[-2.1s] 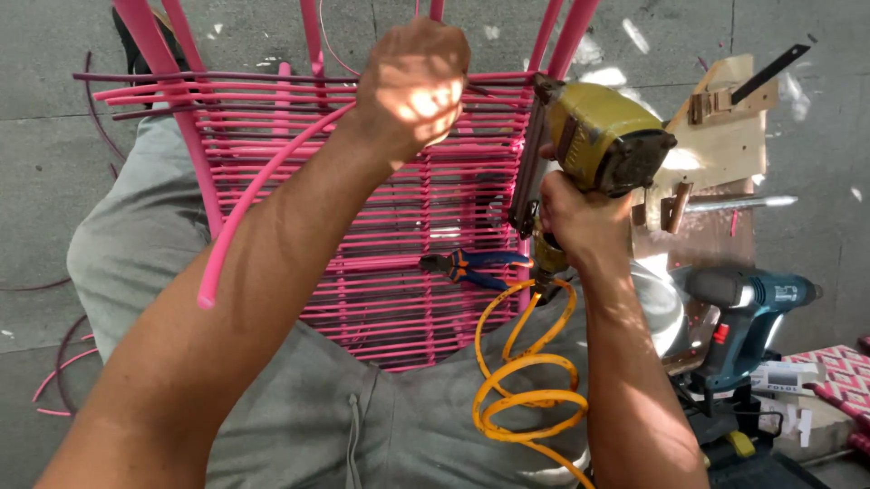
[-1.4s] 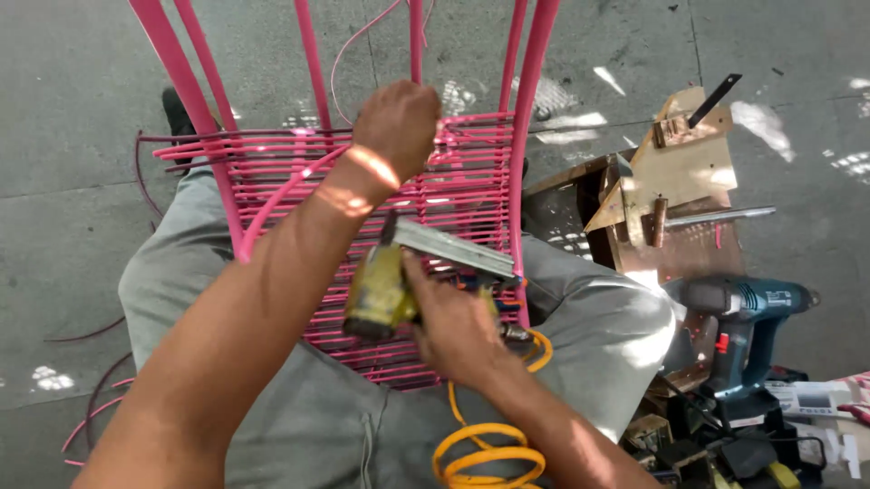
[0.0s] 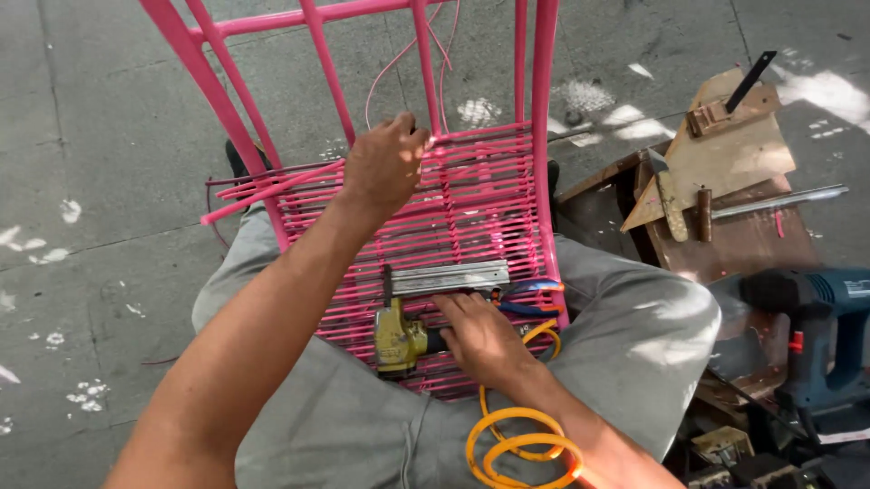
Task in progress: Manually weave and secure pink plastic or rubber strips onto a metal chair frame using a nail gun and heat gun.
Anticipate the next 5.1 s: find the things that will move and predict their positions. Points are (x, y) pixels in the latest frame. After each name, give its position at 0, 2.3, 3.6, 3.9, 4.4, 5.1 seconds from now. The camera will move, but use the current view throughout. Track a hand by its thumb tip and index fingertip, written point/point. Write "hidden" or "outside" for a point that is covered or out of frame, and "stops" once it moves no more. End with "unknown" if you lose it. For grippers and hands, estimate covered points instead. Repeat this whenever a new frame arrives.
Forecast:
blue Bosch heat gun: (818, 315) outside (700, 383) (554, 407) (258, 384) (436, 278)
pink plastic strip: (285, 186) (306, 197) (294, 181) (285, 189) (252, 214) (269, 208)
left hand: (414, 152)/(422, 142) (237, 211)/(238, 202) (198, 211)/(202, 208) (205, 221)/(197, 210) (189, 238)/(192, 244) (185, 239)/(187, 238)
right hand: (446, 335)/(435, 297) outside (633, 472)/(668, 434) (538, 368)/(565, 310) (360, 376)/(380, 327) (469, 296)/(489, 283)

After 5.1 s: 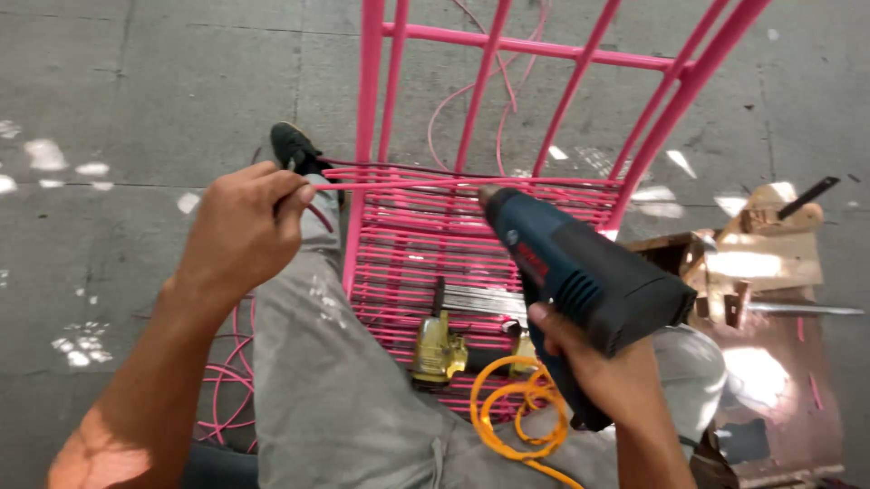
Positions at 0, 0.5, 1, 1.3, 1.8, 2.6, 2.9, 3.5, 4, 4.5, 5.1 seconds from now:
blue Bosch heat gun: (578, 272) (714, 271) (656, 262) (674, 308) (742, 303) (684, 254) (686, 253) (615, 243) (538, 234) (495, 237) (484, 256)
pink plastic strip: (387, 186) (383, 185) (380, 183) (370, 181) (380, 188) (376, 183) (378, 183) (372, 183) (350, 187) (321, 188) (327, 188)
short dark purple strip: (321, 217) (316, 215) (315, 213) (310, 211) (309, 219) (309, 211) (308, 209) (308, 213) (306, 217) stops
left hand: (308, 187)/(303, 188) (302, 189)/(299, 184) stops
right hand: (536, 313)/(550, 308) (706, 292)/(682, 288) (647, 289)/(633, 286) (702, 364)/(658, 383) (740, 355)/(713, 337) (674, 274)/(656, 266) (680, 272)/(653, 266) (616, 267)/(594, 274) (534, 272)/(519, 258) (482, 287)/(470, 262) (479, 304)/(471, 328)

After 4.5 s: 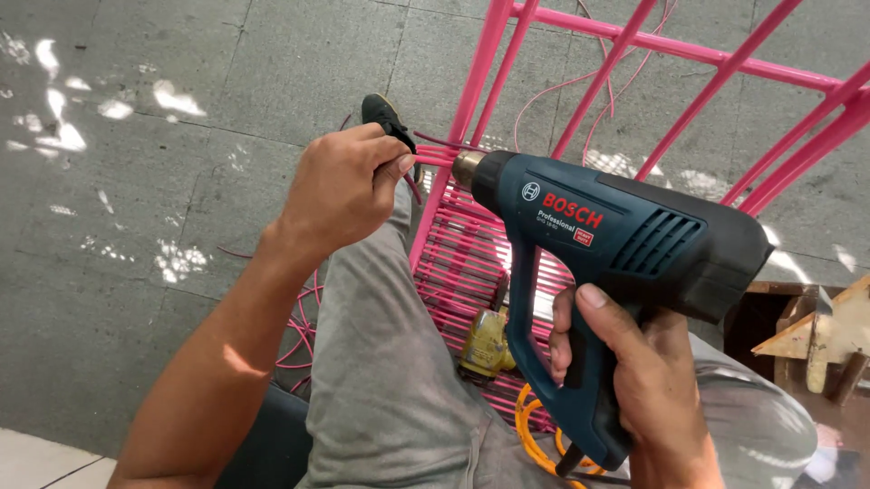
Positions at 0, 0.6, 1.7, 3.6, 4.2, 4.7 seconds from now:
blue Bosch heat gun: (605, 242) (583, 260) (583, 260) outside stops
pink plastic strip: (432, 160) (438, 161) (462, 162) (517, 199) (475, 185) (477, 168)
short dark purple strip: (412, 187) (417, 190) (421, 183) (636, 257) hidden hidden
left hand: (408, 159)/(406, 159) (413, 158)/(407, 156) (414, 153)/(411, 150) (648, 253)/(646, 247) (598, 199)/(593, 197) (591, 184)/(600, 183)
right hand: (586, 291)/(574, 263) (575, 307)/(558, 330) (588, 309)/(582, 313) (650, 269)/(647, 253) (611, 204)/(604, 201) (552, 298)/(547, 289)

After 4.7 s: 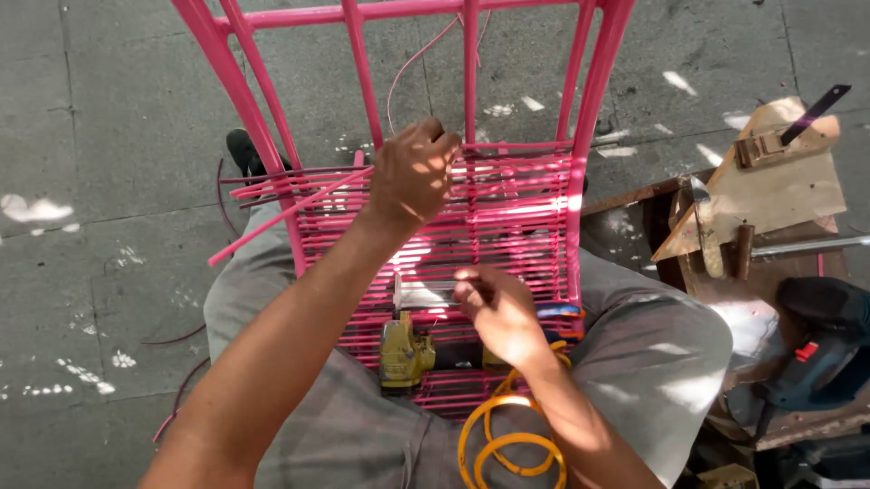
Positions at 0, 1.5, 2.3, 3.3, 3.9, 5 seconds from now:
yellow pneumatic nail gun: (424, 342) (427, 342) (460, 280) (446, 236) (435, 229) (422, 220)
pink plastic strip: (306, 204) (297, 190) (288, 195) (294, 185) (298, 184) (313, 177)
left hand: (445, 155)/(454, 149) (464, 154)/(456, 156) (455, 151)/(449, 157) (444, 154)/(441, 157) (456, 163)/(460, 147) (470, 143)/(460, 139)
right hand: (462, 287)/(455, 278) (445, 370)/(420, 315) (496, 324)/(493, 289) (495, 263)/(500, 272) (487, 250)/(491, 221) (481, 244)/(483, 216)

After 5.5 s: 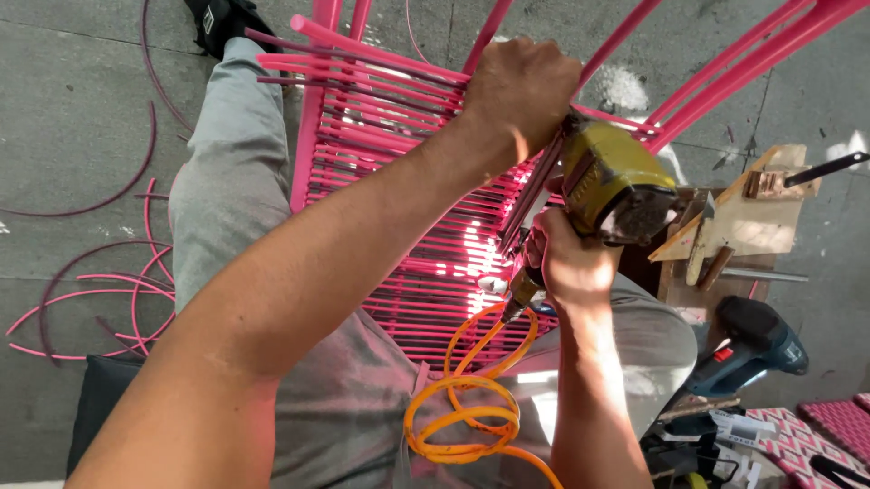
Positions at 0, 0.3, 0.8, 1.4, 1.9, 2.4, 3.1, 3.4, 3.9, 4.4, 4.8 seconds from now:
yellow pneumatic nail gun: (601, 190) (622, 194) (696, 299) (561, 248) (539, 204) (536, 190) (532, 189) (530, 188) (534, 167) (532, 260) (463, 245)
pink plastic strip: (387, 57) (402, 55) (397, 77) (329, 51) (332, 32) (338, 40) (337, 36) (338, 36) (340, 5) (319, 38) (318, 31)
left hand: (557, 86)/(550, 85) (556, 84)/(557, 83) (552, 94)/(555, 94) (472, 84)/(464, 85) (456, 77)/(460, 74) (458, 75)/(458, 76) (460, 80)/(463, 75) (460, 75)/(461, 74) (466, 60)/(473, 53) (453, 79)/(439, 76) (433, 71)/(431, 70)
right hand: (544, 213)/(554, 187) (564, 219)/(574, 220) (671, 356)/(683, 342) (515, 267)/(518, 263) (484, 222)/(491, 225) (485, 219)/(490, 209) (482, 216)/(485, 206) (475, 211)/(480, 192) (483, 195)/(485, 195) (486, 269)/(486, 283) (453, 291)/(471, 248)

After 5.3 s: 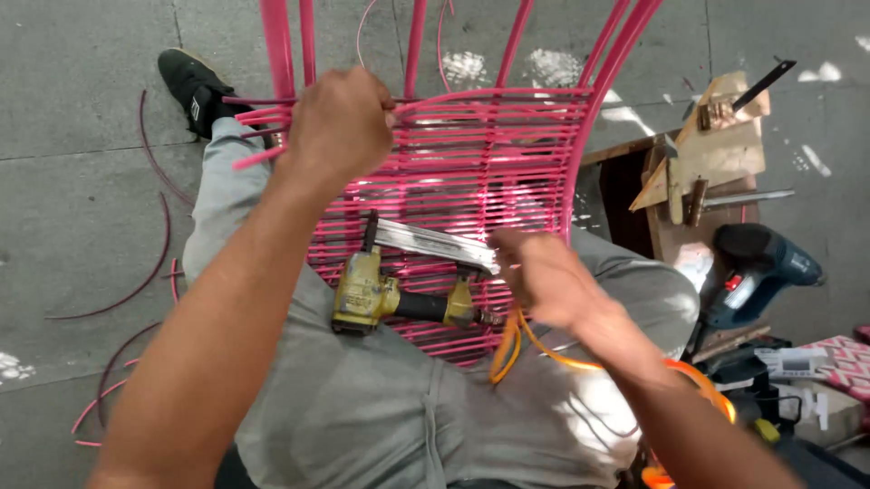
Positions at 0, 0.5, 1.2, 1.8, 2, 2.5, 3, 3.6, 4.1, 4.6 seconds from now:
yellow pneumatic nail gun: (401, 283) (401, 283) (401, 283) (401, 283) (401, 283) (401, 283) (401, 283) (401, 283) (389, 291) (464, 195)
blue and orange cutting pliers: (535, 247) (533, 225) (400, 62) (436, 62) (490, 104) (523, 259) (522, 265) (522, 274) stops
pink plastic strip: (415, 103) (379, 108) (287, 191) (270, 189) (270, 181) (273, 139) (275, 130) (270, 130) stops
left hand: (388, 118)/(389, 105) (369, 125)/(371, 122) (371, 127)/(369, 122) (365, 118)/(366, 122) (367, 126)/(368, 123) (389, 124)/(393, 115) (384, 129)/(386, 124) (400, 110)/(392, 113) (393, 112)/(394, 118) (382, 116)/(380, 112)
right hand: (494, 281)/(483, 258) (546, 248)/(538, 230) (451, 59)/(451, 63) (441, 80)/(468, 112) (486, 134)/(512, 158) (517, 278)/(530, 246) (424, 115)/(424, 100) (421, 199)/(427, 177) (406, 336)/(399, 263) (420, 233)/(421, 201)

